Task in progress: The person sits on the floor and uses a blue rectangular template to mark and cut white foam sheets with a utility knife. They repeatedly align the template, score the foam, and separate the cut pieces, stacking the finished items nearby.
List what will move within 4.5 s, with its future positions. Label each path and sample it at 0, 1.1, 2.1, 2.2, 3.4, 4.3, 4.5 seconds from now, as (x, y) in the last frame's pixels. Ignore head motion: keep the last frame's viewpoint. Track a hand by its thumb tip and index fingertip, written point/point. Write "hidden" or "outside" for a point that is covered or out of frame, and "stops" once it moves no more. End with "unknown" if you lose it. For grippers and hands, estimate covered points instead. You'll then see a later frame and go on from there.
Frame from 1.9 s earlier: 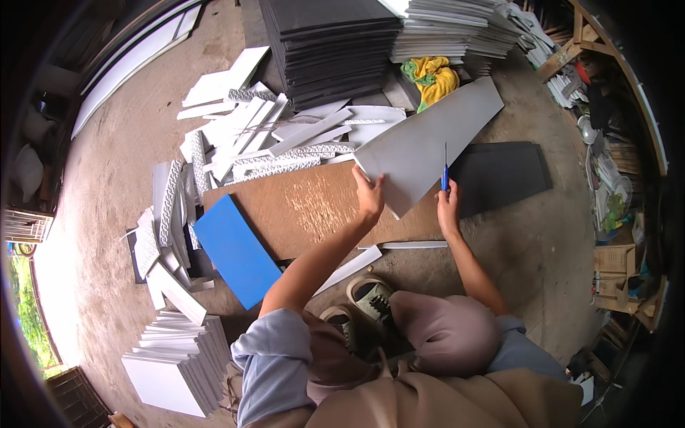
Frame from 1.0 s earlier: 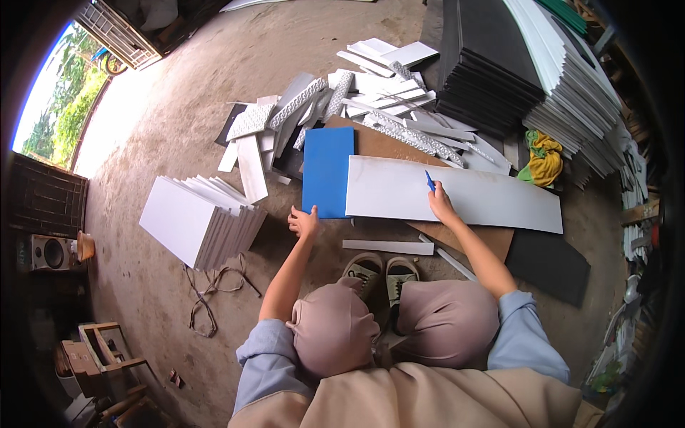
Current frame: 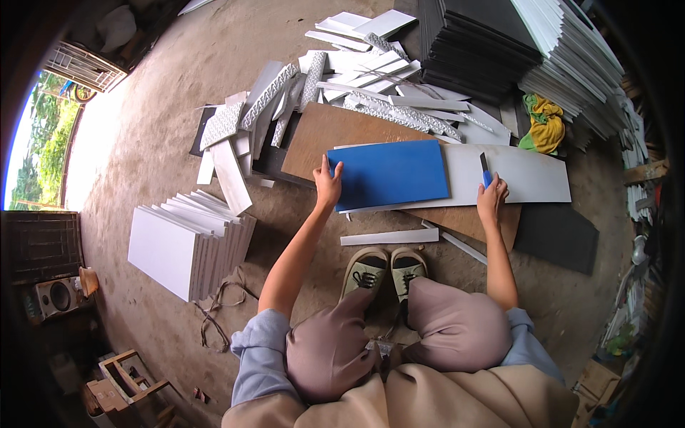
blue utility knife: (486, 175) (490, 189) (490, 189) (490, 189) (490, 189) (489, 179) (485, 177)
left hand: (339, 165)/(322, 155) (344, 188)/(341, 172) (340, 188)/(337, 176) (338, 190)/(334, 170) (422, 211)/(418, 166) (439, 205)/(437, 162) (436, 203)/(432, 161)
right hand: (485, 186)/(498, 174) (444, 185)/(452, 159) (446, 181)/(453, 164) (445, 181)/(453, 164) (436, 180)/(448, 175) (486, 185)/(493, 180) (485, 173)/(478, 187)

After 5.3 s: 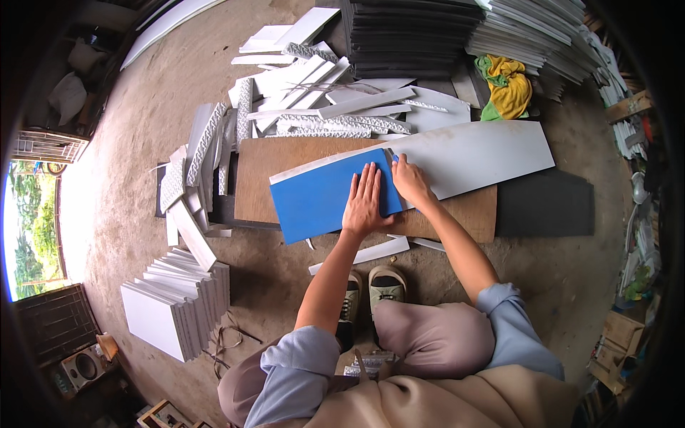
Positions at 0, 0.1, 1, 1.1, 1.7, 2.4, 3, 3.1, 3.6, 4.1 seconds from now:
blue utility knife: (399, 171) (399, 175) (411, 217) (417, 236) (399, 175) (397, 171) (423, 243) (427, 245) (405, 173) (400, 174)
right hand: (393, 165)/(402, 161) (388, 160)/(396, 155) (402, 202)/(405, 199) (405, 219)/(411, 213) (385, 151)/(391, 150) (386, 160)/(387, 167) (408, 221)/(414, 219) (409, 224)/(415, 222) (387, 149)/(394, 148) (384, 151)/(390, 151)

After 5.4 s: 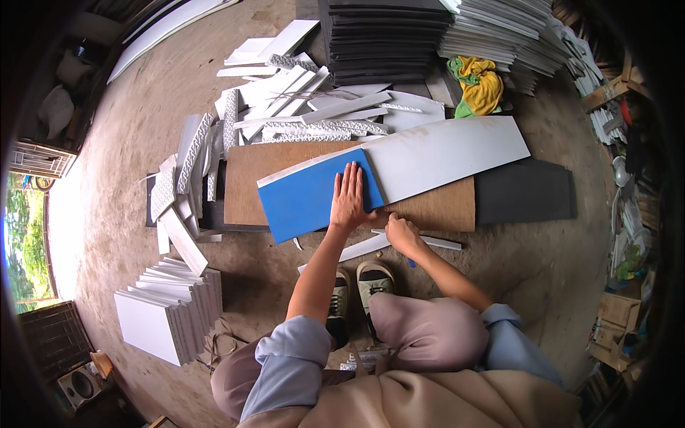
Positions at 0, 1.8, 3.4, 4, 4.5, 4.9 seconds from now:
blue utility knife: (405, 244) (443, 172) (408, 212) (416, 218) (388, 215) (385, 217)
long white foam sheet: (401, 165) (427, 180) (407, 185) (411, 184) (406, 192) (407, 194)
left hand: (377, 210)/(359, 168) (382, 176)/(371, 147) (352, 193)/(364, 181) (367, 187)/(363, 179) stops
right hand: (389, 226)/(396, 223) (435, 146)/(436, 154) (401, 181)/(401, 188) (406, 225)/(408, 216) (389, 227)/(397, 224) (383, 221)/(389, 222)

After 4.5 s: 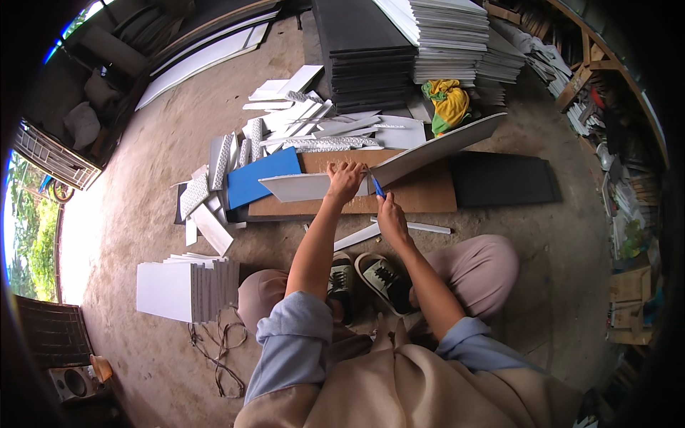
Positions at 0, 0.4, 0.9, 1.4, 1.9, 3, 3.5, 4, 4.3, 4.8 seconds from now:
blue utility knife: (379, 190) (377, 193) (375, 191) (369, 193) (376, 209) (433, 125) (355, 137) (363, 152) (397, 128) (377, 122)
long white foam sheet: (390, 170) (390, 172) (389, 172) (387, 173) (389, 178) (424, 123) (430, 151) stops
short white foam panel: hidden hidden hidden hidden hidden (343, 179) (311, 181) (305, 185) (312, 181) (333, 160)
left hand: (364, 175)/(361, 167) (362, 177)/(360, 170) (359, 178)/(356, 171) (371, 178)/(365, 172) (372, 179)/(364, 174) (340, 159)/(339, 148) (308, 160)/(305, 153) (298, 155)/(292, 146) (293, 154)/(283, 145) (265, 170)/(254, 166)
right hand: (380, 197)/(388, 199) (375, 194)/(382, 200) (374, 196)/(380, 201) (371, 200)/(377, 205) (375, 213)/(382, 214) (419, 128)/(429, 131) (361, 161)/(361, 150) (376, 158)/(375, 152) (383, 142)/(390, 141) (368, 145)/(376, 138)

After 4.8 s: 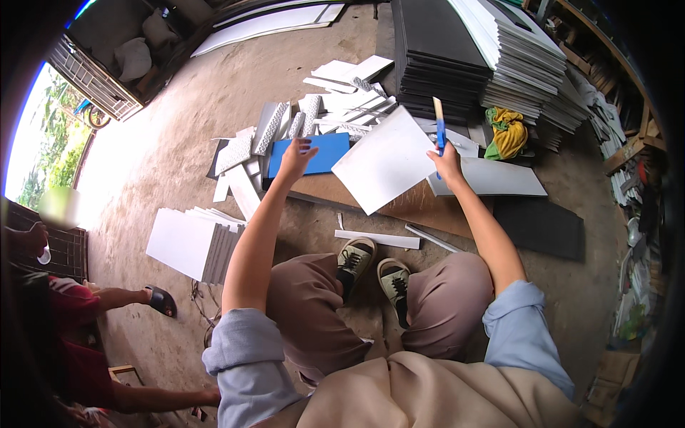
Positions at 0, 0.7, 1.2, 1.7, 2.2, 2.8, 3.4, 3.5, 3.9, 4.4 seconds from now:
blue rectangular template: (314, 154) (307, 149) (294, 119) (358, 177) stops
blue utility knife: (440, 135) (414, 182) (407, 164) (431, 167) (404, 163) stops
short white foam panel: (386, 159) (371, 187) (364, 181) stops
left hand: (317, 151)/(305, 144) (274, 162)/(266, 171) (261, 146)/(257, 146) (322, 201)/(308, 199) (313, 192)/(310, 184) (315, 195)/(316, 184) stops
right hand: (424, 155)/(434, 150) (413, 195)/(421, 194) (411, 190)/(416, 182) (433, 189)/(441, 182) (405, 186)/(407, 173) (410, 188)/(413, 175) stops

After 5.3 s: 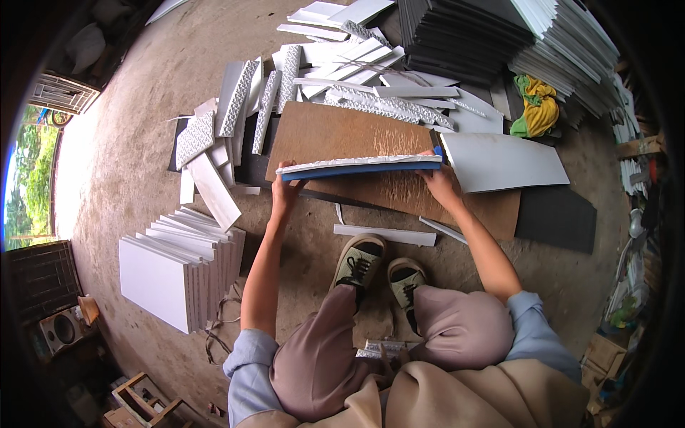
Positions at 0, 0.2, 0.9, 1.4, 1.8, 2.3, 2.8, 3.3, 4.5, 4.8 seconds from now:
blue rectangular template: (362, 169) (358, 158) (340, 159) (337, 171) (341, 170) (341, 171) (340, 171) (341, 171) (339, 152) (339, 155)
short white foam panel: (360, 163) (356, 144) (347, 152) (343, 167) (345, 167) (345, 167) (344, 167) (345, 167) (343, 149) (344, 152)
left hand: (304, 177)/(294, 162) (298, 175)/(289, 158) (324, 162)/(311, 159) (322, 180)/(291, 166) (327, 181)/(295, 162) (326, 181)/(299, 164) (325, 183)/(299, 166) (321, 158)/(294, 116) (355, 205)/(331, 172) (329, 198)/(316, 179)
right hand: (415, 167)/(421, 155) (410, 165)/(419, 160) (403, 190)/(404, 189) (374, 172)/(372, 156) (375, 173)/(370, 153) (378, 172)/(370, 152) (377, 174)/(369, 152) (376, 175)/(370, 153) (374, 161)/(370, 140) (376, 161)/(369, 139)

